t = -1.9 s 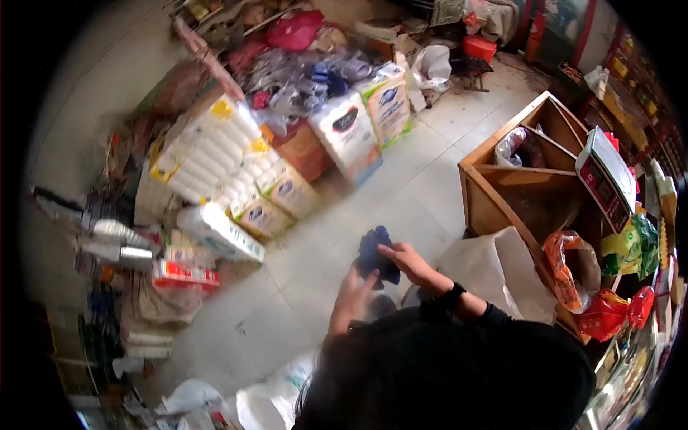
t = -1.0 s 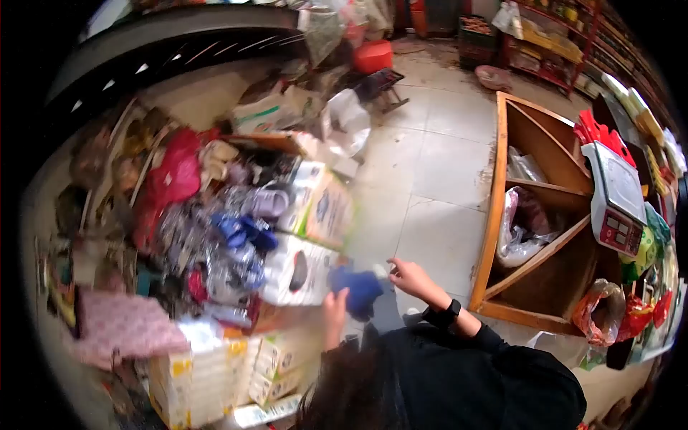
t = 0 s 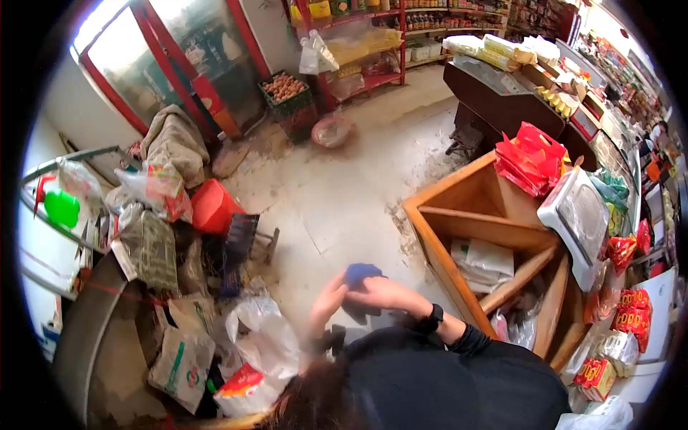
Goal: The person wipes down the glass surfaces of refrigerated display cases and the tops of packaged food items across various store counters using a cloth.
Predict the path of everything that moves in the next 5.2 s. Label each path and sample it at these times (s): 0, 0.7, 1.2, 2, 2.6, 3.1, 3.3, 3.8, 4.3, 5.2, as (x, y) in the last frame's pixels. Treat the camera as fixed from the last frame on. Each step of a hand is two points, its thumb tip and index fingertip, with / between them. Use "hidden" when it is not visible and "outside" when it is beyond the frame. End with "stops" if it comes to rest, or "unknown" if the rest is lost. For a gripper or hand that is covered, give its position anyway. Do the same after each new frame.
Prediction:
blue cloth: (362, 279) (310, 126) (355, 74) (397, 37) (438, 28) (461, 35) (458, 38) (478, 21) (467, 38) (486, 42)
left hand: (345, 289)/(354, 270) (309, 132)/(309, 131) (349, 75)/(351, 75) (384, 30)/(386, 33) (429, 18)/(430, 21) (459, 27)/(460, 30) (458, 32)/(457, 35) (484, 20)/(484, 22) (473, 35)/(473, 38) (479, 40)/(487, 41)
right hand: (349, 295)/(361, 302) (306, 123)/(317, 133) (354, 70)/(358, 76) (414, 38)/(413, 42) (455, 36)/(457, 37) (463, 39)/(465, 44) (460, 42)/(459, 45) (472, 20)/(473, 22) (458, 38)/(459, 40) (484, 42)/(489, 43)

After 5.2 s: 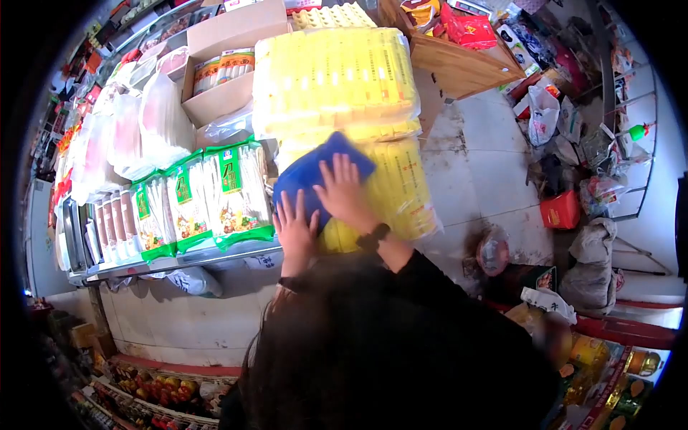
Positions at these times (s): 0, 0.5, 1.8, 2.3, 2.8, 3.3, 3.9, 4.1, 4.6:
blue cloth: (319, 177) (328, 195) (376, 216) (380, 184) (378, 54) (365, 83) (355, 42) (355, 43) (348, 72)
left hand: (316, 212)/(299, 191) (331, 231)/(320, 209) (351, 253)/(367, 229) (313, 191)/(330, 173) (323, 90)/(342, 68) (366, 113)/(358, 84) unknown
right hand: (317, 187)/(325, 162) (341, 210)/(338, 186) (412, 245)/(410, 221) (435, 160)/(425, 152) (443, 82)/(433, 69) (387, 101)/(390, 78) (366, 45)/(370, 30) (366, 43)/(371, 29) (352, 87)/(354, 67)

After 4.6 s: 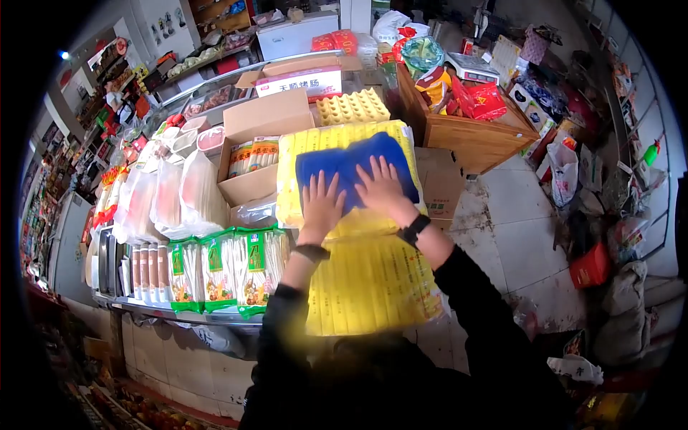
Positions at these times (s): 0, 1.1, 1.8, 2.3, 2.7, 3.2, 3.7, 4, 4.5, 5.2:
blue cloth: (354, 171) (315, 150) (319, 184) (370, 193) (374, 196) (388, 260) (361, 315) (343, 316) (315, 298) (295, 319)
left hand: (343, 195)/(335, 174) (305, 163)/(300, 144) (305, 207)/(298, 188) (377, 229)/(368, 195) (351, 219)/(367, 193) (377, 288)/(382, 260) (350, 336)/(352, 317) (328, 346)/(329, 328) (302, 333)/(303, 311) (268, 337)/(280, 326)
right hand: (358, 185)/(360, 165) (314, 155)/(316, 138) (317, 206)/(315, 187) (404, 215)/(399, 192) (416, 211)/(400, 188) (424, 264)/(406, 248) (376, 315)/(381, 298) (336, 322)/(349, 304) (310, 303)/(314, 285) (290, 318)/(296, 306)

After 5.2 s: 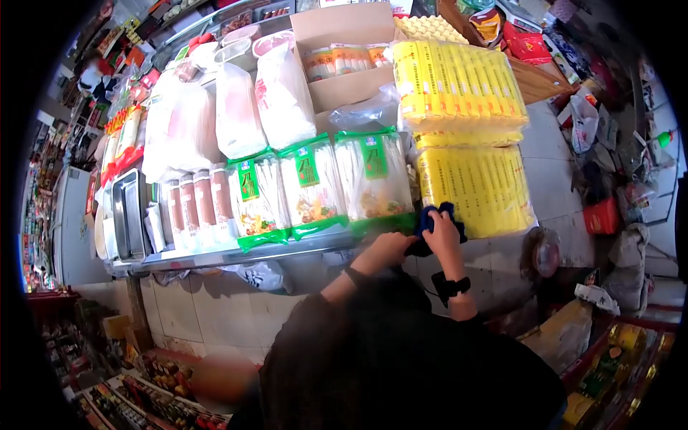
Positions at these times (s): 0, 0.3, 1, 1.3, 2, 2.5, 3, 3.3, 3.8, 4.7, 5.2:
blue cloth: (435, 226) (404, 231) (368, 182) (366, 164) (362, 169) (353, 177) (324, 268) (316, 283) (254, 225) (264, 232) (274, 151)
left hand: (403, 251)/(417, 237) (380, 257)/(399, 247) (363, 218)/(373, 197) (361, 194)/(367, 170) (365, 196)/(362, 173) (349, 195)/(359, 182) (310, 284)/(325, 269) (292, 299)/(299, 290) (217, 244)/(225, 224) (258, 262)/(264, 242) (248, 180)/(264, 155)
right hand: (426, 226)/(431, 212) (408, 234)/(415, 218) (381, 191)/(387, 171) (368, 165)/(372, 147) (361, 168)/(360, 156) (360, 172)/(358, 160) (330, 263)/(333, 247) (328, 269)/(329, 259) (279, 218)/(274, 207) (301, 240)/(286, 223) (303, 148)/(293, 126)

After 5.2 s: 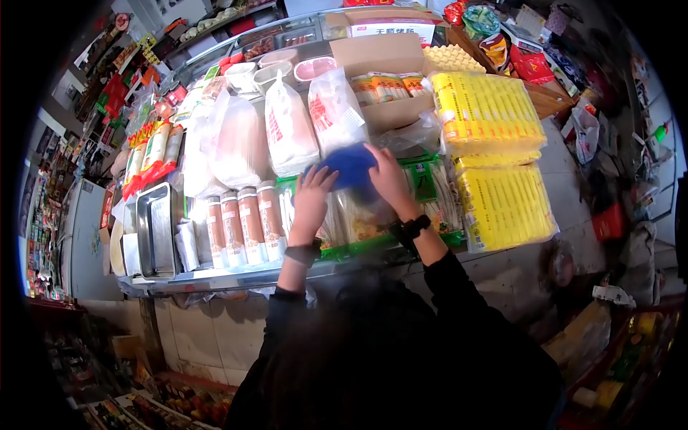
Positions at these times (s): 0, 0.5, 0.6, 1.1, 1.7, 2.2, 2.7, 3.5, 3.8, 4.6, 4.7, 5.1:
blue cloth: (346, 167) (347, 189) (345, 188) (342, 211) (335, 312) (318, 357) (270, 369) (213, 314) (218, 243) (236, 233) (235, 223) (235, 205)
left hand: (317, 194)/(337, 170) (341, 215)/(347, 195) (340, 214)/(347, 194) (344, 243)/(347, 224) (318, 311)/(327, 299) (290, 358)/(296, 348) (247, 373)/(251, 364) (192, 330)/(195, 318) (209, 278)/(211, 262) (242, 249)/(235, 230) (239, 237)/(233, 219) (239, 213)/(234, 196)
right hand: (374, 166)/(366, 144) (365, 202)/(358, 182) (365, 201)/(358, 181) (372, 227)/(359, 209) (352, 300)/(336, 295) (334, 341)/(324, 333) (282, 372)/(275, 359) (236, 301)/(223, 296) (243, 261)/(235, 250) (241, 249)/(239, 231) (237, 238)/(235, 219) (236, 214)/(234, 196)

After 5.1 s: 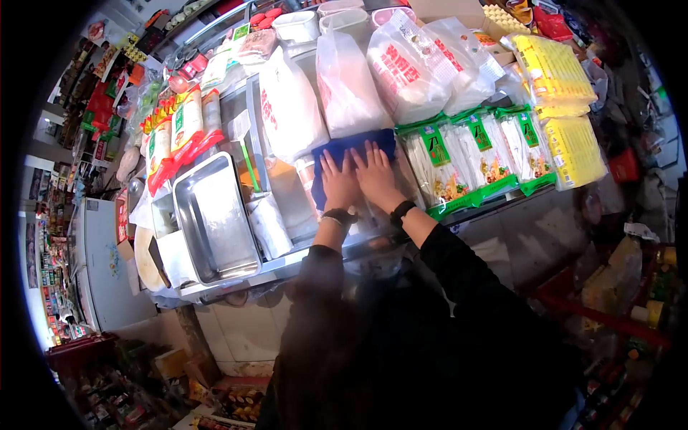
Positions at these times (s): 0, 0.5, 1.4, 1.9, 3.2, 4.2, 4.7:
blue cloth: (353, 159) (351, 176) (325, 166) (325, 171) (362, 214) (362, 150) (361, 159)
left hand: (356, 169)/(347, 148) (352, 197)/(345, 177) (328, 184)/(308, 167) (330, 187)/(308, 171) (370, 232)/(361, 214) (363, 168)/(351, 148) (361, 191)/(352, 169)
right hand: (357, 169)/(353, 148) (357, 197)/(354, 176) (327, 185)/(320, 168) (328, 188)/(321, 171) (411, 203)/(401, 192) (379, 155)/(386, 132) (381, 172)/(383, 149)

